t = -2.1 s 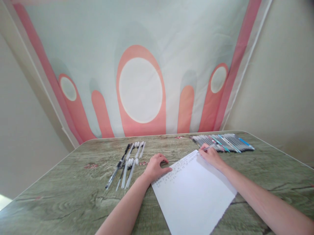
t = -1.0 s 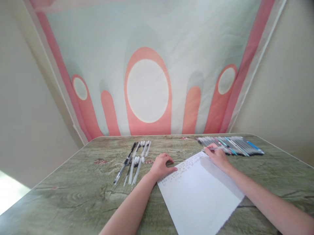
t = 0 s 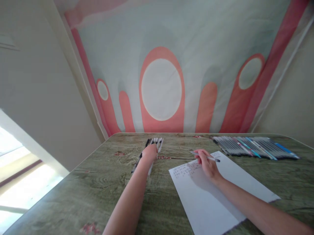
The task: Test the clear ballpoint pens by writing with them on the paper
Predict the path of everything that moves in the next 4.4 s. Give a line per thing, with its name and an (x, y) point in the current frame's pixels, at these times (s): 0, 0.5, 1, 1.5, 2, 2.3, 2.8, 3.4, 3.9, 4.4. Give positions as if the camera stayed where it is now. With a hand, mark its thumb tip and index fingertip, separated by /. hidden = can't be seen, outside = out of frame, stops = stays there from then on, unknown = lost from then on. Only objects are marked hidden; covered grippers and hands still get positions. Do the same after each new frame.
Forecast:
clear ballpoint pen: (205, 156) (204, 157) (205, 157) (203, 156) (197, 155) (193, 148) (189, 150) (187, 151) (188, 151) (190, 150)
left hand: (156, 154)/(158, 153) (155, 156)/(156, 155) (157, 157)/(157, 157) (158, 158)/(158, 156) (161, 158)/(160, 157) (181, 149)/(181, 151) (175, 145)/(176, 145) stops
right hand: (201, 152)/(195, 152) (200, 152)/(194, 154) (200, 152)/(194, 154) (197, 153)/(194, 153) (196, 154)/(191, 150) (196, 147)/(192, 144) (191, 153)/(188, 151) (190, 154)/(186, 153) (191, 154)/(187, 152) (193, 152)/(188, 151)

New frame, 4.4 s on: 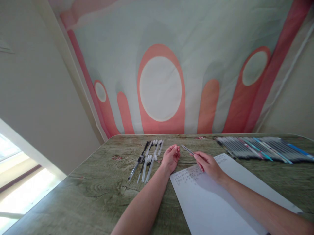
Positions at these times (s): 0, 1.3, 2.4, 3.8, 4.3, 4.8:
left hand: (178, 147)/(176, 146) (178, 149)/(176, 146) (178, 149)/(176, 147) (156, 154)/(156, 154) (159, 155)/(158, 152) (175, 148)/(175, 149)

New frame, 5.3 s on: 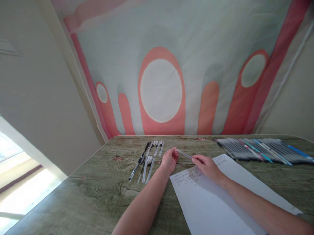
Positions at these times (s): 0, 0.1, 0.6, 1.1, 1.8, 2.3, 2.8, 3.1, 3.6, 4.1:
clear ballpoint pen: (188, 157) (188, 157) (189, 155) (190, 155) (190, 155) (202, 143) (220, 144) stops
translucent white pen cap: (176, 151) (176, 151) (180, 151) (182, 150) (182, 150) (194, 137) (215, 140) stops
left hand: (175, 149)/(175, 148) (175, 149)/(175, 148) (179, 150)/(179, 148) (180, 156)/(180, 148) (180, 156)/(182, 149) (194, 162)/(191, 151) (204, 176)/(204, 170) (208, 175)/(207, 174) unknown
right hand: (193, 159)/(190, 158) (193, 159)/(190, 158) (193, 159)/(190, 158) (194, 159)/(191, 159) (194, 158)/(192, 160) (205, 148)/(202, 145) (223, 147)/(222, 144) (223, 147)/(223, 145) (225, 148)/(226, 146) (226, 149)/(227, 147)

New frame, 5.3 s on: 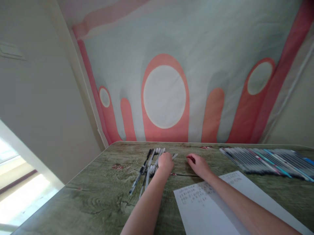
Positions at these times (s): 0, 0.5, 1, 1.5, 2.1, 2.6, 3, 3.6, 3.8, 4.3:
clear ballpoint pen barrel: (172, 159) (186, 155) (182, 151) (168, 151) (171, 150) (180, 155) (184, 154) (193, 161) stops
thin black ink refill: hidden (186, 162) (191, 157) (191, 160) (188, 162) (196, 164) hidden hidden hidden hidden
left hand: (170, 163)/(171, 161) (189, 160)/(189, 158) (184, 153)/(187, 155) (170, 150)/(172, 150) (175, 150)/(177, 151) (184, 154)/(186, 156) (181, 152)/(185, 153) (192, 157)/(196, 165) (185, 154)/(187, 160) (170, 156)/(172, 153)
right hand: (189, 160)/(187, 159) (190, 155)/(187, 157) (193, 152)/(192, 156) (189, 158)/(189, 161) (187, 161)/(187, 163) (197, 149)/(190, 154) (197, 149)/(191, 155) (189, 155)/(193, 162) (191, 155)/(194, 158) (192, 154)/(193, 157)

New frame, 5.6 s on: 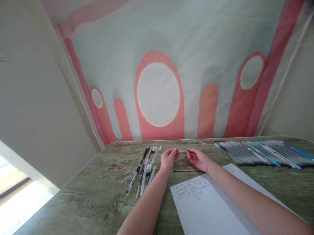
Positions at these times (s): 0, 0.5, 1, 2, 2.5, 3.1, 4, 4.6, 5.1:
right hand: (189, 150)/(190, 150) (188, 150)/(188, 149) (187, 150)/(185, 148) (187, 149)/(185, 147) (187, 150)/(184, 147) (186, 151)/(183, 148) (188, 148)/(186, 149) stops

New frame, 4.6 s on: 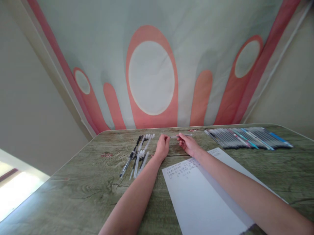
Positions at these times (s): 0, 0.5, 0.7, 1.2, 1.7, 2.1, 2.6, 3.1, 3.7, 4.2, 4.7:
left hand: (170, 138)/(169, 140) (171, 139)/(172, 138) (168, 137)/(170, 141) (171, 139)/(170, 137) (172, 139)/(171, 138) (170, 138)/(171, 142) (170, 138)/(171, 142) (173, 140)/(173, 142) (177, 143)/(176, 143) (178, 143)/(175, 141) (176, 140)/(175, 143)

